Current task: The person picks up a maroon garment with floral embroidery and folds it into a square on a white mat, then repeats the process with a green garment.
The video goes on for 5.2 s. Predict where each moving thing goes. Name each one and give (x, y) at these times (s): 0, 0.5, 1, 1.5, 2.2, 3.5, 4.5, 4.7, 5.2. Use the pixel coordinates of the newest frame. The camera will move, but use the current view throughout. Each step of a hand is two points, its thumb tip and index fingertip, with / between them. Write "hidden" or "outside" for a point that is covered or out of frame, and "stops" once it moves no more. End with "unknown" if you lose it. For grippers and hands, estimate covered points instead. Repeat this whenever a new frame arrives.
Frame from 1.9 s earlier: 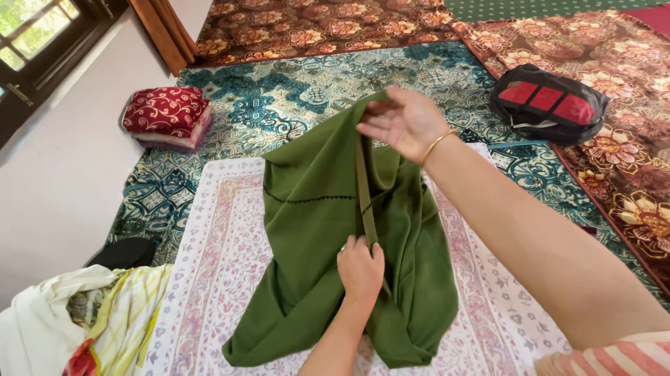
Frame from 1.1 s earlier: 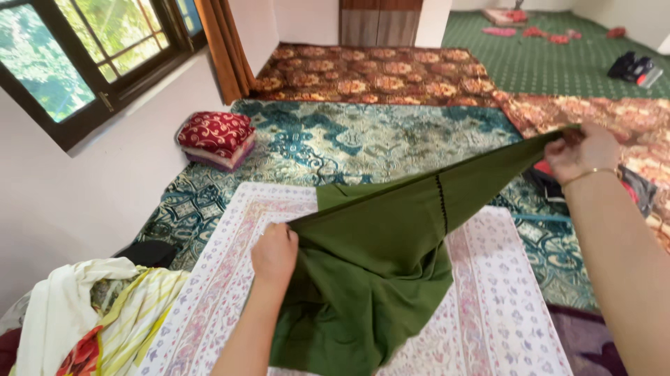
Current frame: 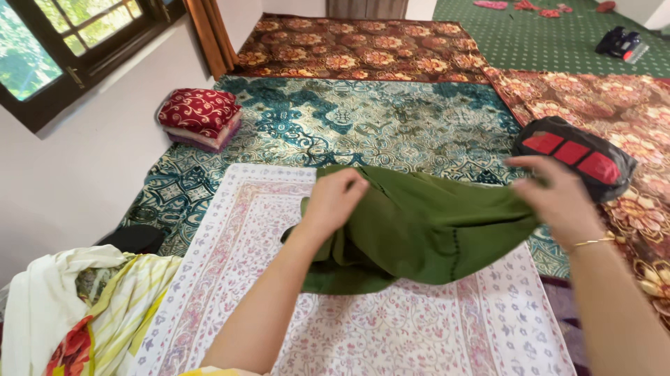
green garment: (403, 228) (388, 228) (436, 220) (432, 246) (421, 257) (415, 261) (398, 218) (390, 233) (390, 248)
left hand: (364, 181)/(363, 190) (367, 227)/(373, 216) (331, 285)/(334, 280) (389, 321)/(390, 302) (412, 348)/(406, 350) (328, 329)/(328, 329) (262, 275)/(253, 259) (270, 279)/(247, 272) (265, 280)/(230, 274)
right hand: (516, 185)/(507, 166) (435, 207)/(431, 210) (586, 172)/(593, 168) (571, 231)/(569, 229) (549, 308)/(542, 306) (533, 340)/(531, 345) (456, 312)/(450, 314) (453, 325)/(452, 331) (487, 350)/(479, 315)

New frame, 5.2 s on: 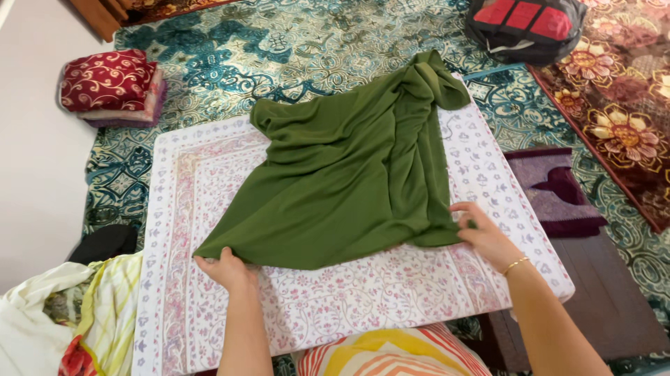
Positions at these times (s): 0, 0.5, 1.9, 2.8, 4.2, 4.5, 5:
green garment: (351, 175) (382, 190) (358, 171) (364, 175) (373, 176) stops
left hand: (232, 248)/(193, 253) (86, 310)/(99, 292) (406, 256)/(414, 236) (324, 276)/(305, 251) (323, 287)/(317, 287) (376, 287)/(381, 274) (440, 257)/(442, 244)
right hand: (464, 242)/(451, 213) (650, 258)/(666, 227) (406, 192)/(394, 196) (491, 220)/(481, 206) (507, 230)/(499, 223) (489, 232)/(488, 217) (461, 239)/(460, 192)

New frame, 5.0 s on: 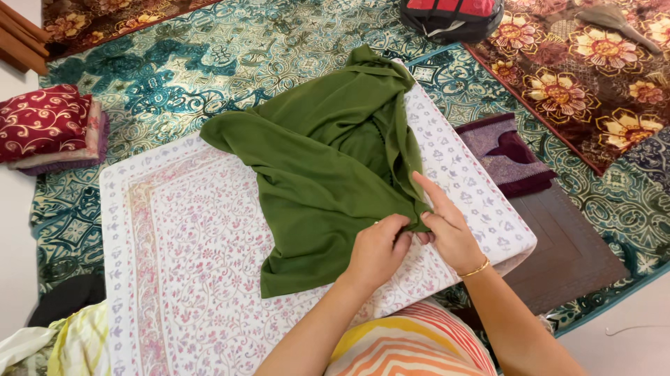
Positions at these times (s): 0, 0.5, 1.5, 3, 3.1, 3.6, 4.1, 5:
green garment: (330, 169) (328, 164) (327, 162) (317, 135) (318, 104) outside outside outside
left hand: (409, 236)/(409, 223) (402, 216)/(406, 210) (379, 215)/(388, 214) (186, 228)/(184, 224) (136, 187)/(126, 181) outside unknown
right hand: (423, 214)/(413, 170) (419, 216)/(405, 165) (401, 220)/(384, 193) (435, 19)/(447, 11) outside outside outside unknown

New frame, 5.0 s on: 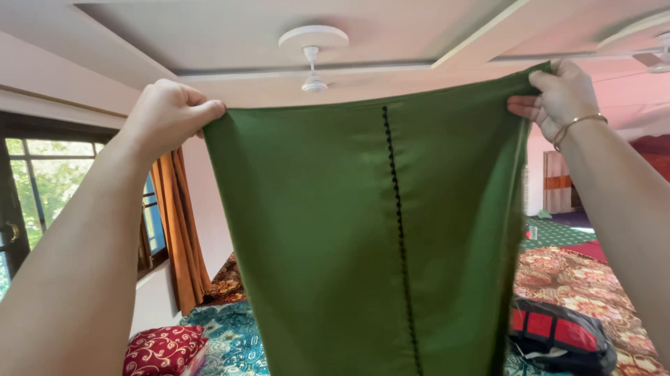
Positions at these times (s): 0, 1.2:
green garment: (377, 240) (364, 252)
left hand: (218, 106)/(212, 132) (252, 146)/(247, 148)
right hand: (534, 75)/(537, 72) (470, 136)/(474, 132)

